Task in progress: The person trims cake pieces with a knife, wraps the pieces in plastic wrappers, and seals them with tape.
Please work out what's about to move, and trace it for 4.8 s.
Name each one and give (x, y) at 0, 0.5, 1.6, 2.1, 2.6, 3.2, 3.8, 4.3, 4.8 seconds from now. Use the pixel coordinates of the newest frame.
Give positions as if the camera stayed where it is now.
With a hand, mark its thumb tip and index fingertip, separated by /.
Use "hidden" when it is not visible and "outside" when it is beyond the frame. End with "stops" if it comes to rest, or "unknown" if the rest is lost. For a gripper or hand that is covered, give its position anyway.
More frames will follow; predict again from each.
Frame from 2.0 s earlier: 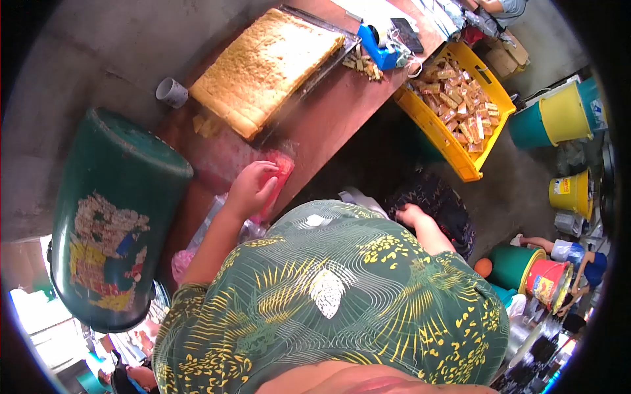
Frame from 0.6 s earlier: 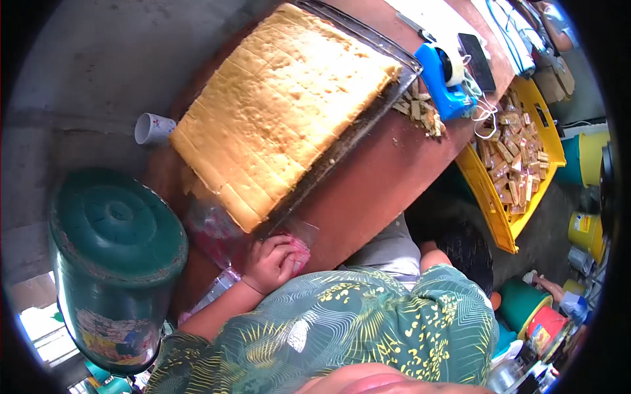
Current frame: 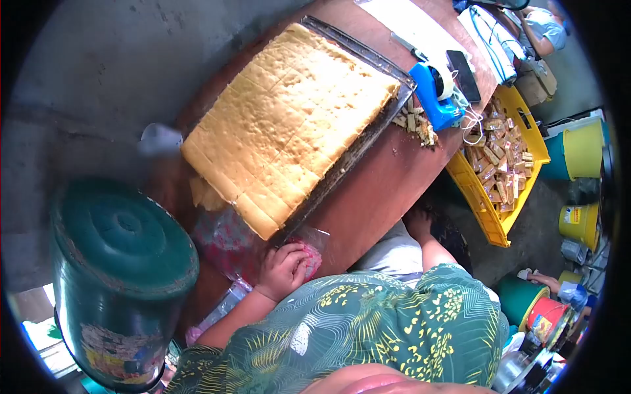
dark cushioned stool: (446, 234) (438, 215) hidden hidden hidden hidden hidden hidden hidden
left hand: (305, 263)/(305, 257) (308, 263)/(307, 256) (307, 265)/(306, 253) (309, 262)/(307, 254) (338, 254)/(327, 252) (340, 254)/(333, 251) stops
right hand: (403, 221)/(408, 210) (418, 215)/(427, 210) (424, 210)/(432, 207) (427, 206)/(432, 202) (483, 217)/(473, 199) (471, 72)/(466, 60) (472, 87)/(468, 61) (469, 79)/(464, 59) (465, 79)/(463, 59)

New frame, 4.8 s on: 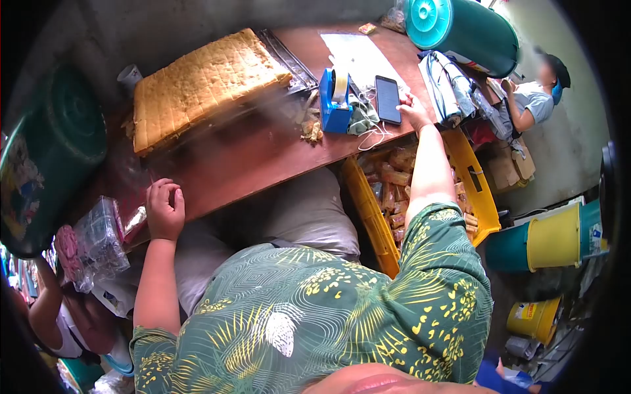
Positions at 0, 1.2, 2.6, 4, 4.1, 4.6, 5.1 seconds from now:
white wired earphones: (373, 128) (373, 128) hidden (238, 180) (221, 199) (146, 235) (144, 287)
left hand: (177, 191)/(175, 188) (174, 193)/(173, 184) (175, 197)/(176, 193) (187, 198)/(206, 186) (151, 208)/(172, 200) (83, 249)/(82, 205) (63, 346)/(50, 345)
right hand: (395, 107)/(402, 92) (395, 103)/(402, 94) (345, 66)/(355, 67) (221, 206)/(224, 197) (209, 225)/(203, 215) (193, 245)/(180, 238) (198, 239)/(182, 224)

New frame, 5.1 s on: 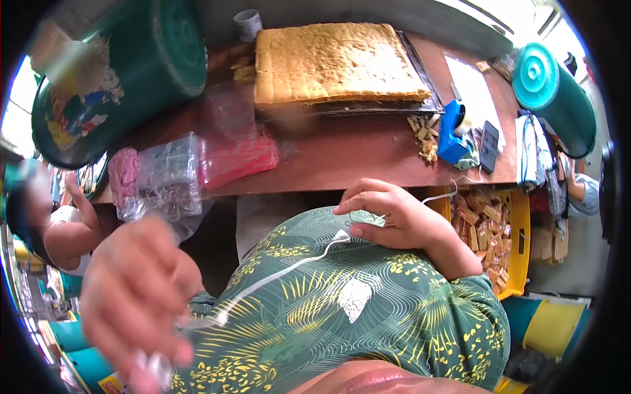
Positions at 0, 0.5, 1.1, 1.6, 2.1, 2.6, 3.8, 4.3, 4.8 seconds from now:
black smartphone: (489, 146) (489, 146) (489, 146) (489, 146) (489, 146) (489, 146) (516, 149) (213, 158) (153, 164)
white wired earphones: (286, 271) (368, 264) (378, 234) (393, 226) (399, 223) hidden hidden hidden hidden
right hand: (352, 232)/(339, 212) (551, 230)/(557, 179) (543, 152)/(540, 133) (520, 156)/(517, 150) (499, 153)/(499, 151) (490, 152)/(500, 149) (507, 157)/(514, 150) (238, 191)/(231, 111) (331, 167)/(325, 130)

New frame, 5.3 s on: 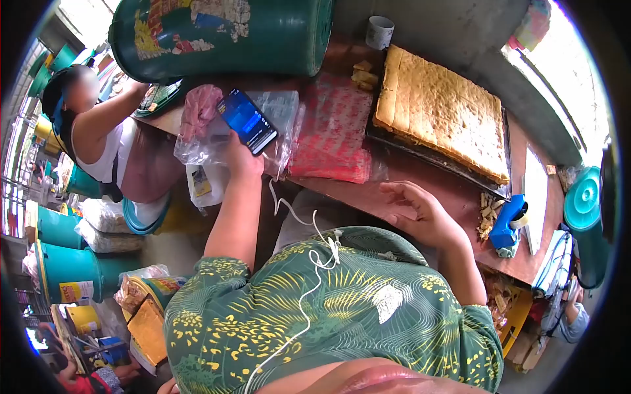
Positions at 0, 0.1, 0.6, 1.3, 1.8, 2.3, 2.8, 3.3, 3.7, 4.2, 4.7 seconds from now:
black smartphone: (246, 121) (249, 111) (253, 115) (260, 114) stops
white wired earphones: hidden hidden hidden hidden hidden (334, 272) (311, 266) (317, 260) (377, 308) (381, 299) (364, 313)
left hand: (229, 130)/(237, 121) (234, 120)/(242, 111) (234, 116)/(240, 113) (240, 114)/(247, 115) (292, 253)/(295, 248) (353, 226)/(355, 213) (343, 250)/(337, 220) (298, 252)/(295, 247) (336, 278)/(358, 242) (337, 247)/(334, 247) (353, 191)/(361, 167)
right hand: (388, 219)/(384, 186) (388, 222)/(385, 189) (418, 233)/(417, 210) (414, 241)/(412, 219) (420, 218)/(422, 227) (354, 249)/(346, 212) (345, 258)/(339, 246) (445, 249)/(455, 230) (490, 389)/outside unknown

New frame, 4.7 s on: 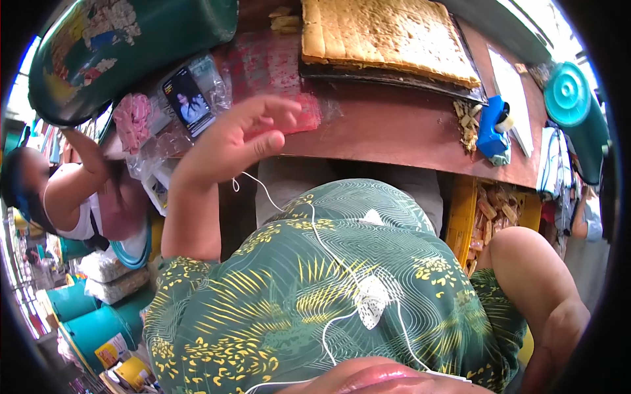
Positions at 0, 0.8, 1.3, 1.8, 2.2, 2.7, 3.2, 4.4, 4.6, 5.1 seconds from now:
slice of yellow cake: hidden hidden hidden hidden hidden hidden (468, 71) (477, 65) (486, 79) (484, 76)

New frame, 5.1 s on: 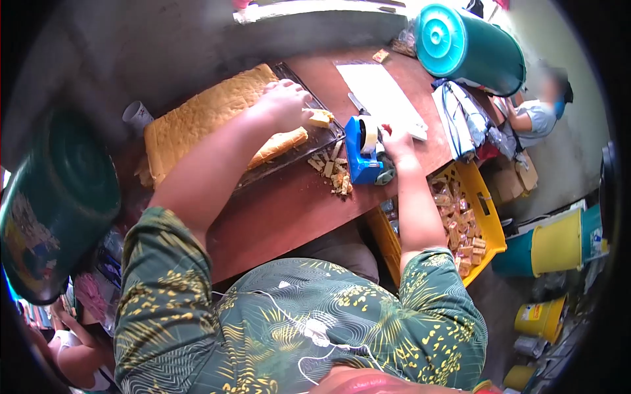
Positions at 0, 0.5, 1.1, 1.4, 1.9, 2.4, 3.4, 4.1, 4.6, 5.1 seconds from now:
black-handled knife: (359, 104) (379, 133) (366, 114) (388, 108) (328, 198) (326, 198) (341, 188) (330, 191) (317, 209) (320, 212)
slice of yellow cake: (318, 117) (323, 118) (275, 136) (271, 158) (277, 167) (280, 170) (291, 176) (292, 191) (289, 201) (289, 202)
left hand: (310, 114)/(307, 98) (320, 127)/(322, 110) (258, 116)/(284, 122) (252, 137)/(279, 143) (258, 144)/(284, 148) (263, 149)/(287, 150) (276, 158)/(294, 157) (297, 191)/(296, 183) (297, 214)/(285, 187) (297, 211)/(286, 191)
right hand: (380, 131)/(383, 125) (383, 155)/(391, 140) (366, 127)/(376, 117) (390, 138)/(395, 127) (349, 221)/(346, 200) (345, 220)/(342, 200) (351, 212)/(342, 203) (344, 220)/(341, 200) (342, 237)/(328, 208) (338, 232)/(328, 209)

